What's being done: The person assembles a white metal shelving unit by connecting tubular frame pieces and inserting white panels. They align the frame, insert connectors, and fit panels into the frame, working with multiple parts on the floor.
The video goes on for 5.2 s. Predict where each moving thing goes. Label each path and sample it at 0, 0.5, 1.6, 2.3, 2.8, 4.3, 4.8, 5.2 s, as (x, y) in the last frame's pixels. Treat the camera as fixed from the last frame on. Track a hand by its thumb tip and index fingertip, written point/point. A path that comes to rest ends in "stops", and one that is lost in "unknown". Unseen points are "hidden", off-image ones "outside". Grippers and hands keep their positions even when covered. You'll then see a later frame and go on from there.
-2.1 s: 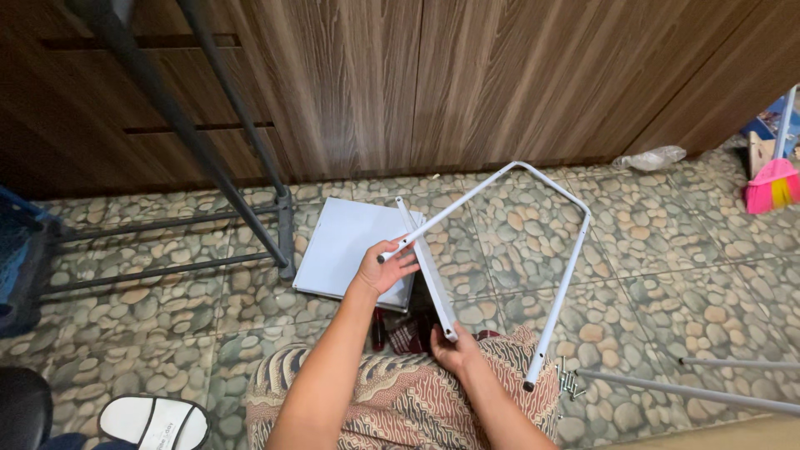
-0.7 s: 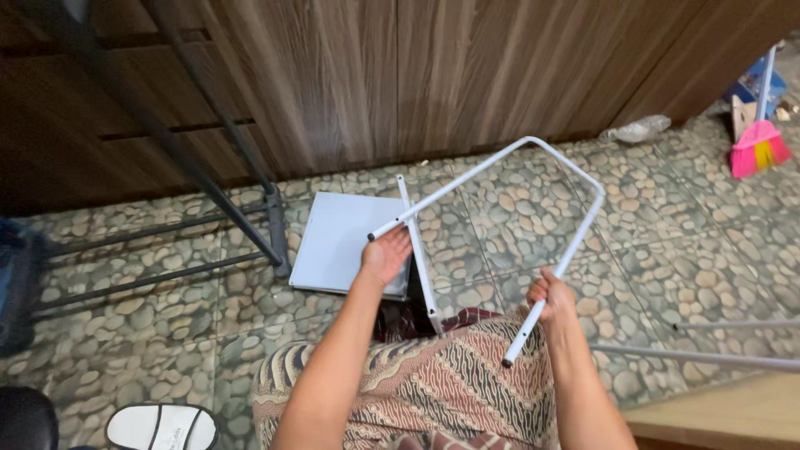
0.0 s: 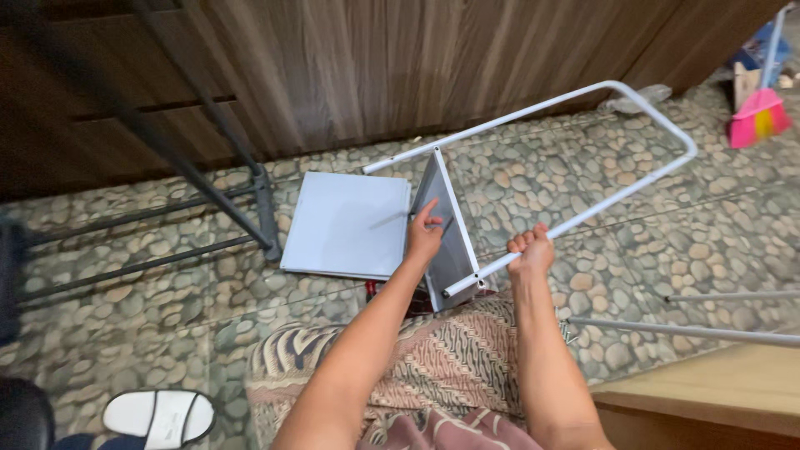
white U-shaped tube frame: (598, 207) (578, 199) (604, 233) (610, 236) (585, 245) (518, 289) (531, 300) (531, 296)
white square shelf panel: (446, 231) (449, 211) (431, 215) (426, 212) (428, 209) (431, 212) (433, 223) (429, 233)
left hand: (439, 230)/(438, 201) (478, 235)/(475, 225) (461, 257)/(446, 215) (448, 255)/(439, 222) (443, 262)/(439, 225) (430, 272)/(428, 236) (440, 270)/(439, 234) (435, 270)/(410, 227)
right hand: (538, 226)/(540, 226) (523, 224)/(525, 222) (529, 242)/(538, 237) (530, 247)/(537, 241) (523, 250)/(527, 246) (458, 173)/(454, 171) (485, 174)/(474, 165) (480, 184)/(482, 159)

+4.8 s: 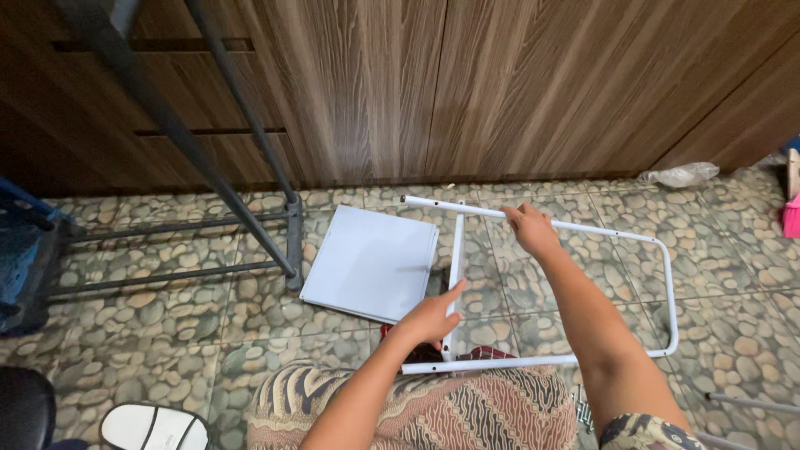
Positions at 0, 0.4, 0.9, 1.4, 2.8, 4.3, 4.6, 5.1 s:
white U-shaped tube frame: (550, 360) (551, 357) (558, 355) (558, 350) (620, 362) (677, 339) (644, 349) (643, 346)
white square shelf panel: (456, 269) (450, 278) (449, 280) (439, 269) (434, 275) (436, 263) stops
left hand: (459, 318)/(460, 280) (453, 317)/(431, 269) (447, 318)/(431, 273) (441, 309)/(440, 285) (440, 308)/(434, 301) (444, 304)/(436, 296) stops
right hand: (512, 222)/(503, 212) (507, 232)/(511, 207) (598, 323)/(638, 341) (587, 334)/(588, 339) (654, 349)/(642, 357) (679, 326)/(659, 327) (660, 332)/(653, 341) (664, 329)/(650, 337)

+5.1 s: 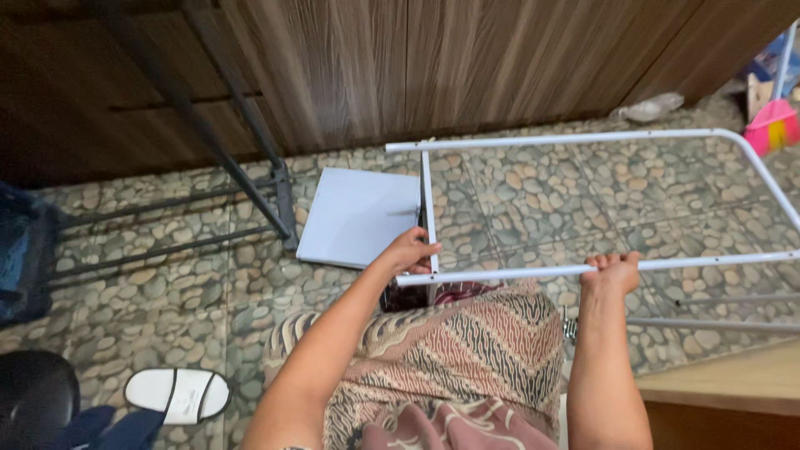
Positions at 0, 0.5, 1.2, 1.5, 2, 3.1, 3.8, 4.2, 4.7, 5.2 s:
white U-shaped tube frame: (619, 266) (610, 262) (611, 264) (607, 264) (622, 256) (580, 203) (540, 203) (488, 232) (461, 254) (467, 257)
white square shelf panel: (429, 215) (430, 215) (429, 210) (433, 205) (436, 208) (482, 214) (442, 215) (402, 228) (381, 241) (395, 231)
small metal bolt: hidden hidden hidden hidden hidden hidden hidden (502, 242) (408, 246) (404, 241)
left hand: (440, 248)/(432, 242) (442, 251)/(432, 244) (445, 250)/(445, 228) (468, 282)/(444, 259) (453, 285)/(446, 270) (449, 276)/(444, 270) (417, 267)/(414, 265) (357, 266)/(361, 263) (333, 282)/(331, 271) (334, 288)/(329, 274)
right hand: (637, 248)/(624, 257) (639, 246)/(624, 250) (632, 245)/(621, 254) (633, 248)/(620, 256) (634, 242)/(624, 246) (566, 347)/(571, 338) (579, 319)/(581, 319) (504, 243)/(507, 241) (413, 251)/(412, 250) (410, 246)/(406, 243)

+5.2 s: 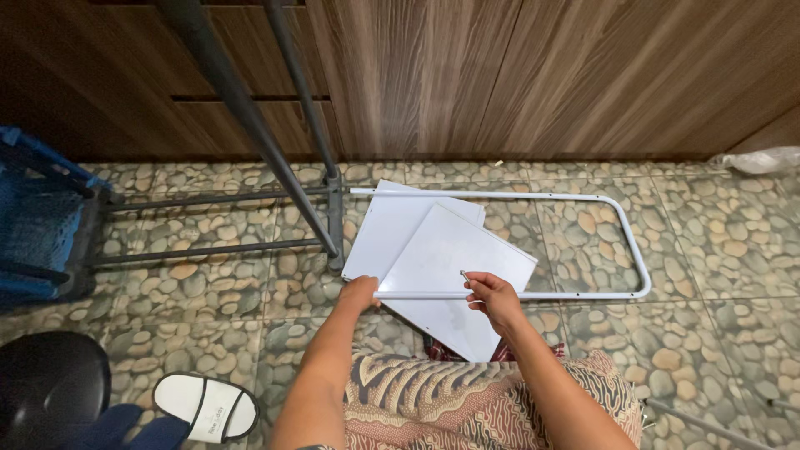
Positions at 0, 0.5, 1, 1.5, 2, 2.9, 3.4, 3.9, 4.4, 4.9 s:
small metal bolt: (465, 275) (467, 282) (469, 304) (458, 300) (447, 298) (415, 294) (417, 285) (411, 295) (416, 287) (425, 282)
left hand: (378, 305)/(373, 289) (457, 288)/(466, 276) (463, 302)/(458, 300) (457, 308)/(455, 299) (438, 283)/(435, 306) (414, 282)/(406, 304) (411, 284)/(417, 283) (412, 282)/(404, 304) (410, 282)/(417, 288) (385, 278)/(392, 286)
right hand: (472, 282)/(467, 278) (480, 281)/(475, 281) (477, 306)/(476, 305) (469, 306)/(470, 303) (458, 309)/(458, 306) (428, 303)/(421, 302) (428, 285)/(423, 283) (422, 301)/(413, 300) (428, 290)/(420, 286) (434, 287)/(429, 283)

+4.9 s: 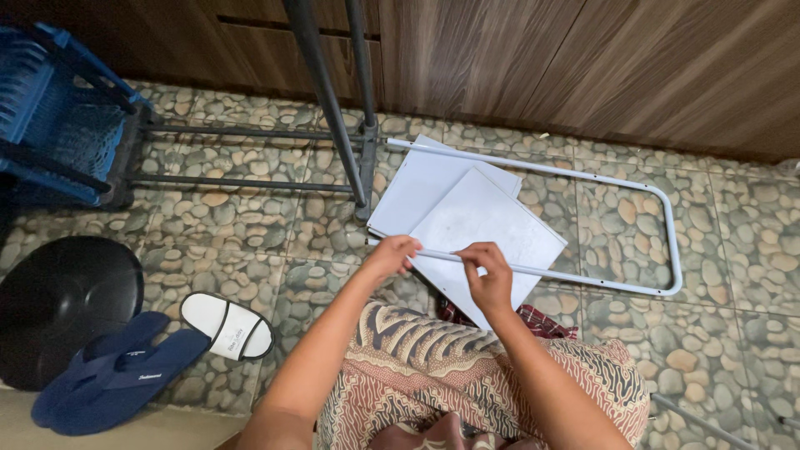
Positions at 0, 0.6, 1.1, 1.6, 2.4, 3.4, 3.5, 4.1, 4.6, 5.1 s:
white U-shaped tube frame: (528, 270) (528, 270) (532, 268) (568, 259) (600, 275) (585, 274) (586, 273) (607, 259) (607, 256) (647, 247)
white square shelf panel: (485, 234) (485, 234) (485, 234) (485, 234) (485, 234) (485, 234) (485, 234) (485, 234) (487, 237) (528, 239)
small metal bolt: (456, 254) (481, 267) (476, 259) (471, 222) (472, 235) (470, 246) (472, 244) (480, 235) (488, 233) (536, 219)
left hand: (413, 242)/(418, 251) (350, 249)/(355, 247) (381, 241)/(381, 237) (423, 221)/(421, 221) (447, 237)/(449, 234) (452, 234)/(453, 222) (450, 231)/(452, 220) (405, 221)/(394, 222) (428, 229)/(422, 224) (489, 236)/(484, 226)
right hand: (465, 260)/(460, 255) (485, 268)/(482, 263) (482, 260)/(484, 256) (475, 224)/(478, 221) (470, 238)/(478, 235) (468, 251)/(471, 235) (468, 261)/(470, 229) (490, 248)/(483, 216) (498, 245)/(490, 219) (549, 229)/(544, 200)

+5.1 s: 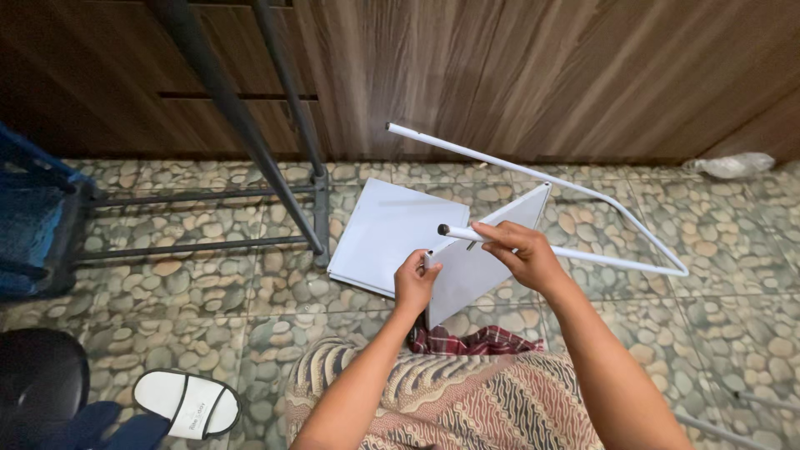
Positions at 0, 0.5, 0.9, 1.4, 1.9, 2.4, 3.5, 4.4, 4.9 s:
white U-shaped tube frame: (575, 254) (580, 266) (566, 276) (588, 284) (587, 291) (583, 304) (611, 294) (622, 311) (609, 329)
white square shelf panel: (475, 262) (460, 259) (457, 276) (445, 270) (400, 252) (382, 246) (437, 240) (474, 230) (477, 230)
small metal bolt: (472, 244) (455, 266) (449, 264) (475, 262) hidden hidden (507, 263) (497, 270) (494, 296)
left hand: (441, 265)/(434, 256) (412, 265)/(400, 256) (421, 269)/(417, 271) (401, 266)/(402, 267) (366, 274)/(361, 273) (352, 272)/(347, 273) (414, 247)/(406, 246) (460, 259)/(466, 256) (468, 257)/(471, 253)
right hand: (486, 250)/(475, 225) (467, 272)/(452, 252) (459, 271)/(448, 252) (485, 271)/(477, 253) (474, 280)/(465, 266) (467, 305)/(463, 281) (507, 270)/(509, 256) (499, 280)/(499, 265) (495, 304)/(496, 289)

